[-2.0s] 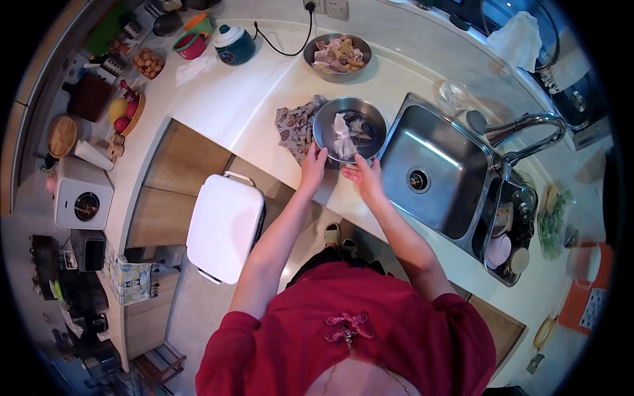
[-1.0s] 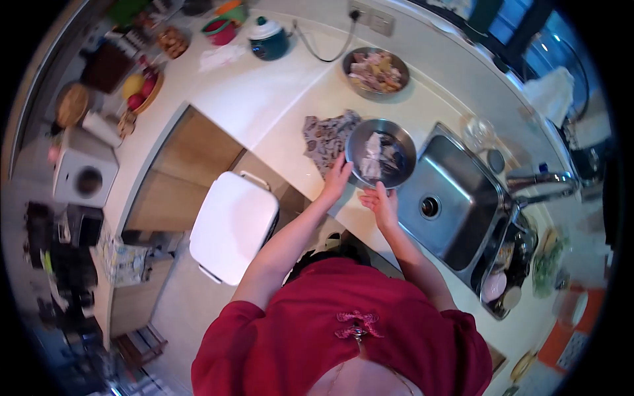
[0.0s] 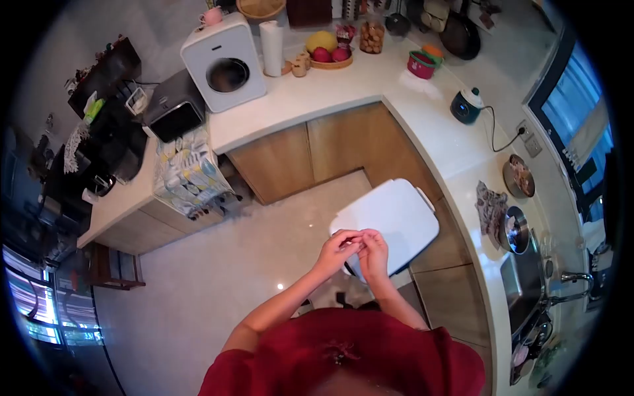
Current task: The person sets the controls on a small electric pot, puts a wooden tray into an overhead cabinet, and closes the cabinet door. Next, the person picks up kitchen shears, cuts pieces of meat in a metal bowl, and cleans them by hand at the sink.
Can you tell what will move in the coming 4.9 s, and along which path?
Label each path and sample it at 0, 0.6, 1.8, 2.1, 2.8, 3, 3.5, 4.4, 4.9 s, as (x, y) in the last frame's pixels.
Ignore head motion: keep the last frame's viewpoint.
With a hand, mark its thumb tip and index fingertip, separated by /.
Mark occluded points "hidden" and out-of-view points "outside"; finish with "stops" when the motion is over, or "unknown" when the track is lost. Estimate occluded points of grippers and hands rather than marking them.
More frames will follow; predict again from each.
dark kitchen shears: hidden hidden outside outside outside outside outside (328, 46) (321, 132)
left hand: (357, 243)/(360, 231) (302, 151)/(310, 145) (363, 72)/(365, 69) (368, 71)/(369, 67) (368, 71)/(369, 67) (368, 68)/(369, 65) (368, 75)/(370, 71) (327, 68)/(338, 70) (321, 144)/(333, 153)
right hand: (367, 234)/(365, 230) (317, 145)/(315, 143) (378, 15)/(376, 16) outside outside outside outside (338, 63)/(327, 64) (320, 161)/(309, 156)

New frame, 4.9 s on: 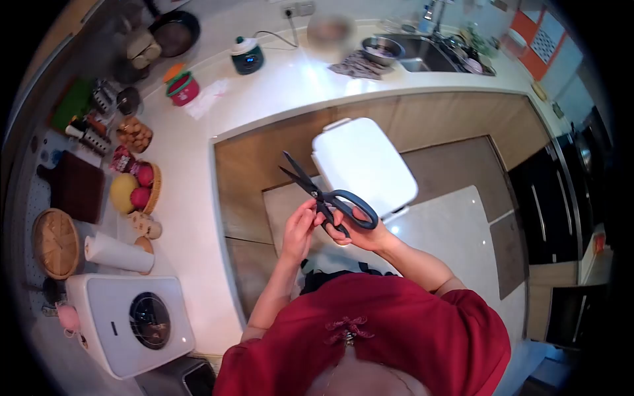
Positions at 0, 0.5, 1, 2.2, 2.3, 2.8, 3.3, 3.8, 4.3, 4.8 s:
dark kitchen shears: (323, 198) (497, 218) (492, 149) (449, 37) (445, 36) (416, 34) (413, 37) (417, 32) stops
pale pink meat piece: hidden (378, 52) (378, 52) (378, 52) (378, 52) (378, 52) (378, 52) (375, 49) (377, 37) (382, 37)
left hand: (307, 210)/(317, 199) (469, 225)/(471, 219) (474, 164)/(473, 158) (440, 52)/(436, 51) (433, 50)/(429, 49) (383, 49)/(380, 45) (375, 44)/(372, 40) (377, 49)/(373, 47) (377, 35)/(374, 36) (381, 34)/(380, 35)
right hand: (358, 207)/(339, 222) (505, 233)/(494, 239) (502, 162)/(495, 168) (456, 43)/(453, 48) (452, 42)/(449, 47) (424, 36)/(416, 42) (421, 40)/(415, 44) (422, 34)/(420, 42) (425, 30)/(421, 39) (421, 30)/(414, 37)

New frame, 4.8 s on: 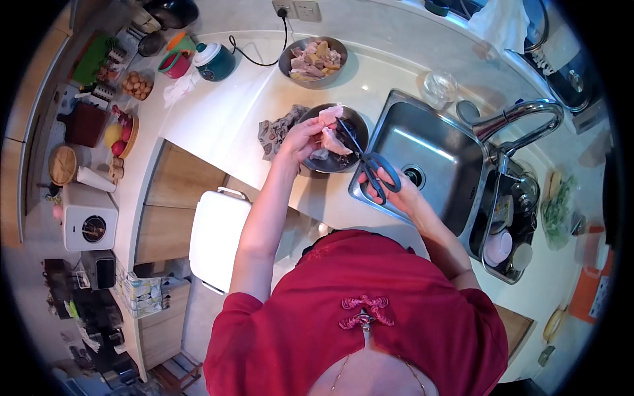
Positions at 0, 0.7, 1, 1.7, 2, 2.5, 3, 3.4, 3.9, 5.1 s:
dark kitchen shears: (365, 160) (352, 162) (344, 164) (358, 168) (371, 172) (372, 171) (366, 171) (377, 171) (383, 171) (380, 166)
pale pink meat piece: (331, 123) (311, 130) (311, 133) (309, 130) (316, 122) (321, 128) (326, 126) (323, 127) (317, 136) (326, 151)
dark-skinned meat piece: (344, 148) (344, 148) (344, 148) (344, 148) (344, 148) (344, 148) (344, 148) (344, 148) (344, 148) (344, 134)
left hand: (323, 122)/(330, 118) (322, 131)/(318, 126) (323, 134)/(321, 128) (313, 131)/(315, 126) (332, 134)/(321, 120) (322, 128)/(315, 116) (326, 151)/(332, 134) (322, 141)/(324, 127) (322, 134)/(315, 131) (354, 146)/(344, 143)
right hand: (383, 166)/(365, 165) (380, 157)/(357, 163) (363, 162)/(346, 167) (367, 182)/(360, 165) (386, 184)/(368, 175) (386, 181)/(372, 176) (381, 180)/(366, 174) (392, 180)/(375, 174) (396, 179)/(381, 173) (394, 173)/(377, 170)

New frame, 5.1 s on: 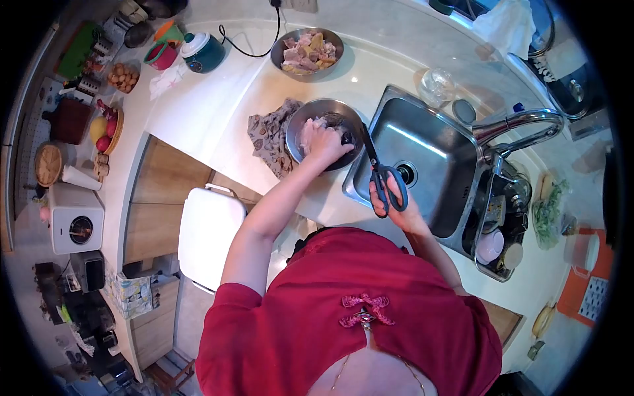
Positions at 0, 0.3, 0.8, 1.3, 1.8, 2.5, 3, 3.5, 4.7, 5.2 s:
dark kitchen shears: (378, 168) (385, 173) (382, 191) (363, 188) (358, 168) (364, 158) (363, 155) (356, 160) (352, 165) (358, 162)
dark-skinned meat piece: (340, 132) (339, 131) (339, 137) (324, 142) (337, 141) (352, 141) (354, 131) (347, 136) (341, 145) (350, 145)
left hand: (349, 144)/(338, 141) (345, 134)/(339, 126) (333, 130)/(333, 120) (316, 127)/(309, 113) (335, 132)/(331, 110) (335, 128)/(327, 113) (336, 136)/(337, 139) (333, 126)/(332, 117) (331, 134)/(333, 129) (337, 133)/(339, 129)
right hand: (393, 177)/(375, 172) (400, 182)/(382, 175) (392, 204)/(380, 189) (384, 195)/(361, 191) (370, 173)/(354, 167) (370, 172)/(357, 155) (361, 171)/(356, 154) (355, 170)/(348, 159) (347, 176)/(346, 169) (350, 173)/(349, 161)

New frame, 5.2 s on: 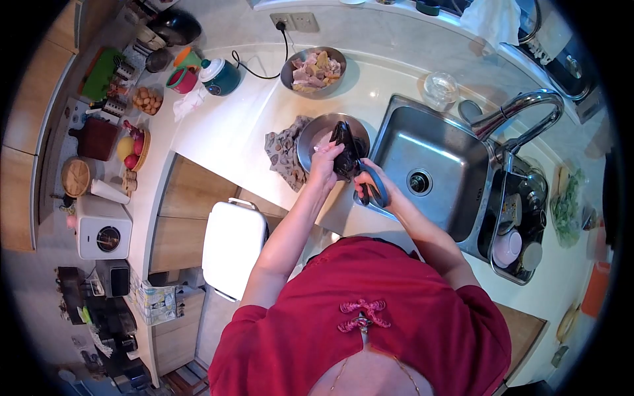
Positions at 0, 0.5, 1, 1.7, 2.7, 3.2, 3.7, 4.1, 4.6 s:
dark kitchen shears: (362, 168) (356, 170) (356, 169) (356, 166) (360, 168) (361, 165) (359, 161) (360, 161) (386, 175)
left hand: (340, 143)/(343, 139) (333, 142)/(336, 139) (338, 146)/(341, 145) (339, 137)/(341, 137) (341, 150)/(341, 138) (342, 151)/(344, 140) (341, 143)/(342, 137) (335, 141)/(335, 137) (336, 150)/(328, 138)
right hand: (354, 179)/(353, 169) (356, 187)/(352, 176) (352, 183)/(350, 171) (352, 179)/(349, 167) (359, 182)/(355, 172) (363, 180)/(359, 170) (356, 175)/(353, 168) (358, 174)/(356, 167) (386, 187)/(382, 178)

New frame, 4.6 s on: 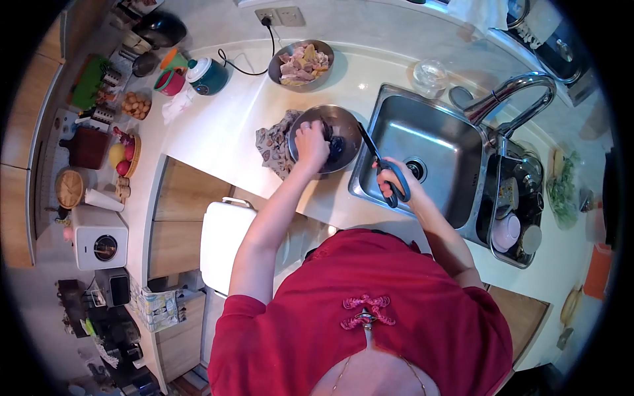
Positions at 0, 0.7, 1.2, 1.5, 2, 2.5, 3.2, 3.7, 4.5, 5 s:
dark kitchen shears: (380, 163) (377, 167) (377, 151) (378, 107) (346, 83) (350, 88) stops
left hand: (328, 142)/(319, 130) (319, 124)/(327, 127) (321, 136)/(322, 128) (322, 138)/(325, 129) (322, 130)/(328, 130) (322, 128)/(330, 131) (309, 127)/(320, 127) (321, 129)/(326, 121) (320, 123)/(323, 119) (331, 121)/(338, 116)
right hand: (380, 176)/(376, 167) (374, 179)/(371, 170) (371, 163)/(373, 153) (374, 112)/(383, 106) (346, 89)/(349, 89) (352, 130)/(353, 126) (348, 129)/(345, 120) (345, 128)/(339, 119) (336, 128)/(338, 122) (345, 121)/(344, 112)

